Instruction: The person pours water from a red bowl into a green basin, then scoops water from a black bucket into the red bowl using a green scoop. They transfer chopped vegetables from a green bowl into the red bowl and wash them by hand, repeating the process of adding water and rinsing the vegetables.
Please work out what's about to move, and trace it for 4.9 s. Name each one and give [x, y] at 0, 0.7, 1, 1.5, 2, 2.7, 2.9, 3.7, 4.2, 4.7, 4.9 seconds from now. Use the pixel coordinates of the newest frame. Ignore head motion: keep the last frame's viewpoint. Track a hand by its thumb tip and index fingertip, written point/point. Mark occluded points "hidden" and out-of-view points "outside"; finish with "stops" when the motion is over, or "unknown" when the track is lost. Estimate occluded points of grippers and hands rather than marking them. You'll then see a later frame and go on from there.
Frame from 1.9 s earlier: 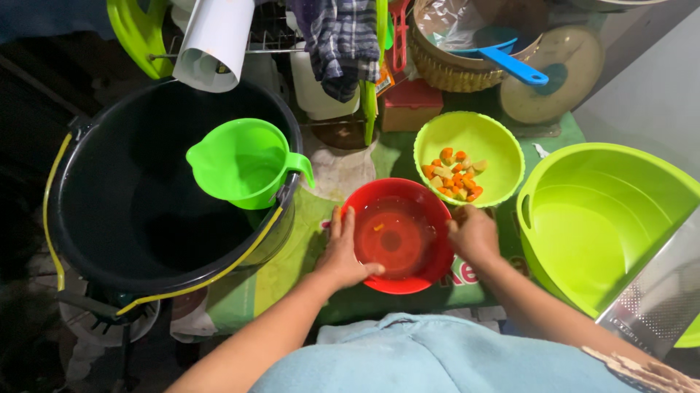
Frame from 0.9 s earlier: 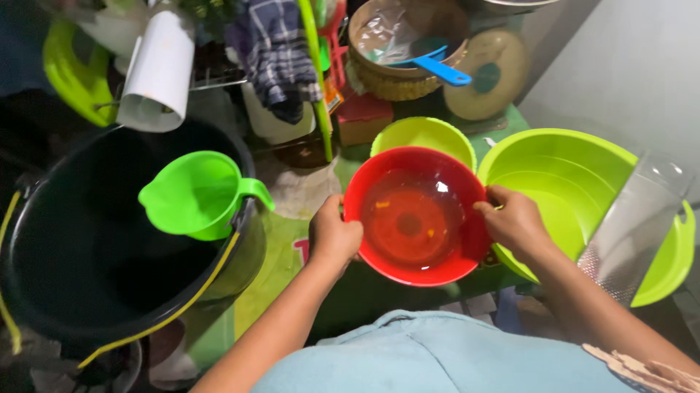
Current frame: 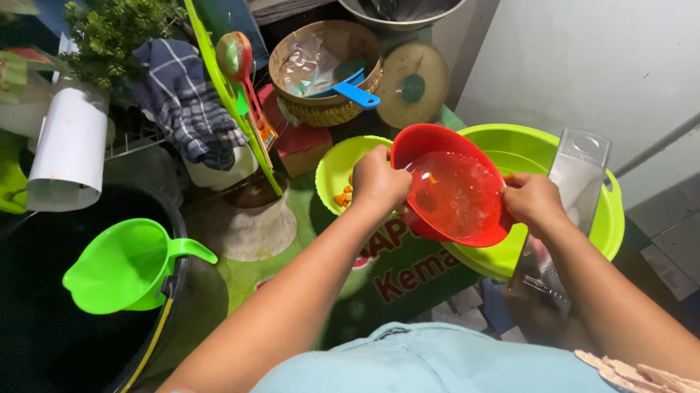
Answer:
red plastic bowl: [451, 186] [459, 189] [459, 188] [468, 184] [479, 179] [492, 179] [492, 177] [497, 185] [509, 193] [500, 169] [497, 174]
left hand: [400, 177]/[402, 162] [419, 168]/[423, 159] [425, 166]/[432, 158] [428, 155]/[437, 151] [447, 143]/[454, 143] [475, 134]/[476, 139] [489, 127]/[485, 135] [549, 114]/[554, 91] [572, 138]/[575, 114] [454, 139]/[453, 105] [429, 161]/[418, 131]
right hand: [503, 191]/[496, 186] [504, 205]/[500, 199] [506, 207]/[502, 198] [508, 210]/[504, 203] [516, 214]/[514, 204] [516, 220]/[514, 210] [509, 221]/[505, 216] [487, 219]/[478, 219] [475, 218]/[472, 220] [545, 207]/[548, 193] [563, 190]/[564, 170]

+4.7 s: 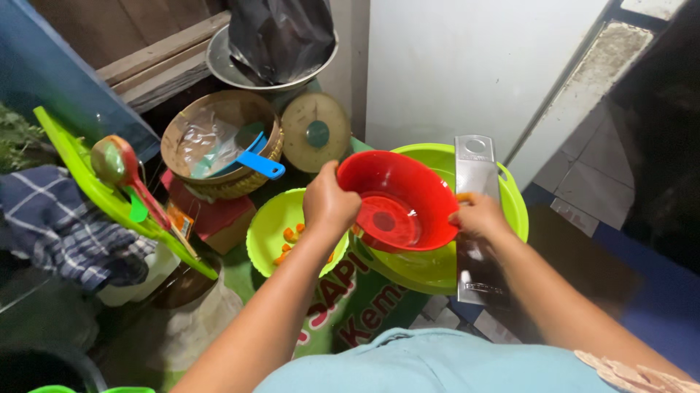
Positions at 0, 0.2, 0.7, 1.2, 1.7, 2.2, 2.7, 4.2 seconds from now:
red plastic bowl: [396, 202] [395, 207] [360, 225] [302, 253] [239, 348] [243, 375] [243, 375] [242, 385]
green water scoop: [52, 390] [52, 390] [52, 390] [52, 390] [52, 390] [52, 390] [52, 390] outside
left hand: [345, 189]/[335, 158] [332, 215]/[314, 188] [291, 249]/[288, 234] [227, 306]/[223, 285] outside outside outside outside
right hand: [451, 218]/[450, 203] [456, 201]/[451, 182] [416, 207]/[408, 189] [353, 227]/[342, 207] [273, 306]/[263, 292] [272, 332]/[260, 324] [271, 334]/[259, 326] outside

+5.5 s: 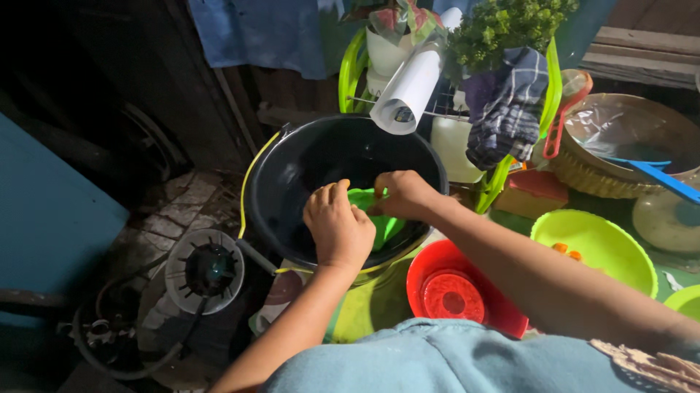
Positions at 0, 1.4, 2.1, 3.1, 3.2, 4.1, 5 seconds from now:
green water scoop: [374, 215] [518, 159] [544, 282] [565, 279] [564, 277] [570, 256] [570, 203]
left hand: [353, 208]/[345, 183] [487, 172]/[482, 149] [484, 265]/[486, 262] [487, 279]/[496, 277] [495, 278]/[500, 275] [499, 278]/[503, 269] [515, 215]/[526, 205]
right hand: [376, 212]/[381, 194] [578, 149]/[566, 148] [587, 279]/[584, 281] [590, 269]/[592, 268] [589, 268]/[591, 265] [580, 273]/[577, 259] [632, 211]/[626, 203]

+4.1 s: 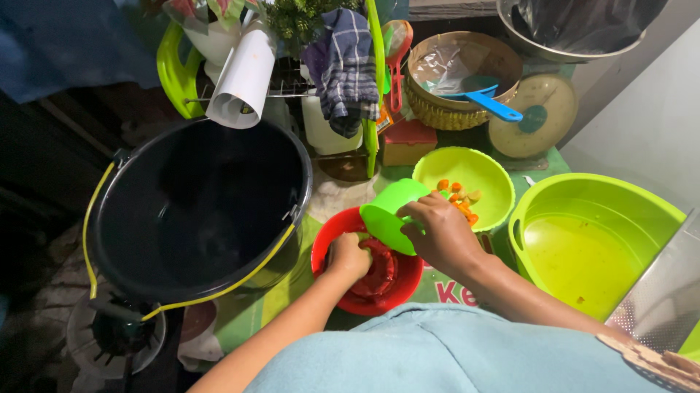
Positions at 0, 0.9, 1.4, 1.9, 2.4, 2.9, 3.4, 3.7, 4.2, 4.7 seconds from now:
green water scoop: [396, 216] [377, 169] [199, 195] [221, 213] [222, 220] [208, 187] [305, 157] [380, 209] [388, 246] [390, 229]
left hand: [365, 248]/[369, 237] [317, 205]/[325, 191] [181, 249]/[183, 232] [187, 243]/[190, 230] [198, 242]/[198, 226] [191, 244]/[174, 215] [251, 239]/[252, 211] [324, 244]/[338, 232] [340, 276]/[349, 269] [345, 266]/[354, 260]
right hand: [406, 230]/[401, 217] [424, 160]/[420, 152] [233, 202]/[218, 184] [235, 226]/[222, 219] [237, 200]/[237, 195] [258, 161]/[255, 157] [390, 141]/[372, 132] [439, 189]/[430, 181] [415, 239]/[414, 226] [400, 250]/[394, 237]

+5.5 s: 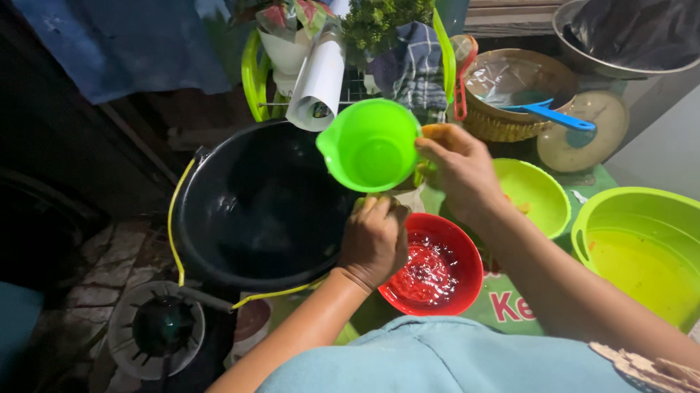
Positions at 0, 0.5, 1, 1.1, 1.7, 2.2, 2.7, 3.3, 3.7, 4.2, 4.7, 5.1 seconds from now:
green water scoop: [371, 145] [338, 179] [328, 196] stops
left hand: [401, 220]/[406, 216] [398, 223]/[400, 220] [408, 218]/[416, 208] [410, 216]/[412, 215] [434, 259]/[437, 248] [441, 279]/[440, 269] [433, 296]/[430, 273] [474, 275]/[478, 236] [467, 278]/[475, 243] [468, 277]/[476, 244] [474, 279]/[477, 245] [478, 271]/[480, 243]
right hand: [421, 141]/[420, 135] [377, 164]/[375, 164] [412, 191]/[408, 186] [436, 208]/[431, 204] [474, 254]/[481, 226] [496, 276]/[498, 257] [496, 263]/[500, 245] [485, 264]/[489, 239] [488, 264]/[487, 240] [486, 262]/[493, 241] [490, 261]/[492, 241] [502, 250]/[501, 239]

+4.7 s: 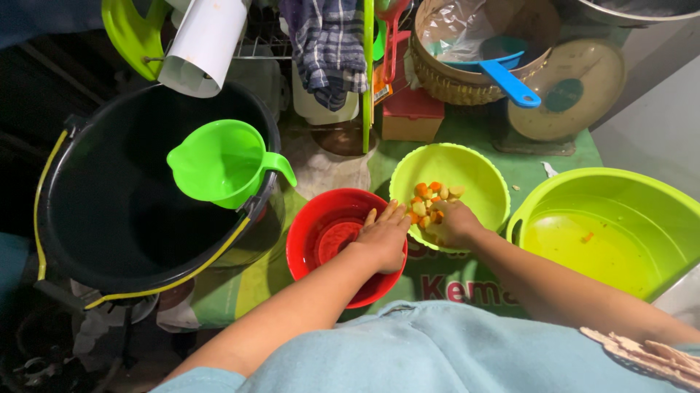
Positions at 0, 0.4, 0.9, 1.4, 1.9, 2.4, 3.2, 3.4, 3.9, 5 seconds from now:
handful of chopped vegetables: hidden [448, 221] [377, 234] [337, 251] stops
handful of chopped vegetables: hidden hidden hidden hidden hidden hidden [444, 214] [418, 203] [355, 246] [350, 261]
left hand: [398, 254]/[407, 216] [401, 246]/[409, 214] [329, 224]/[329, 208] [307, 246]/[304, 233] [310, 280]/[301, 241] [315, 275]/[302, 244] [307, 269]/[304, 238] [317, 280]/[306, 231] [313, 308]/[303, 234] [313, 307]/[302, 236]
right hand: [428, 229]/[435, 206] [442, 217]/[444, 204] [372, 226]/[369, 223] [342, 257]/[346, 233] [410, 227]/[418, 205] [407, 229]/[428, 196] [437, 203]/[444, 199] [418, 189]/[417, 186] [349, 258]/[356, 230] [410, 225]/[434, 200]

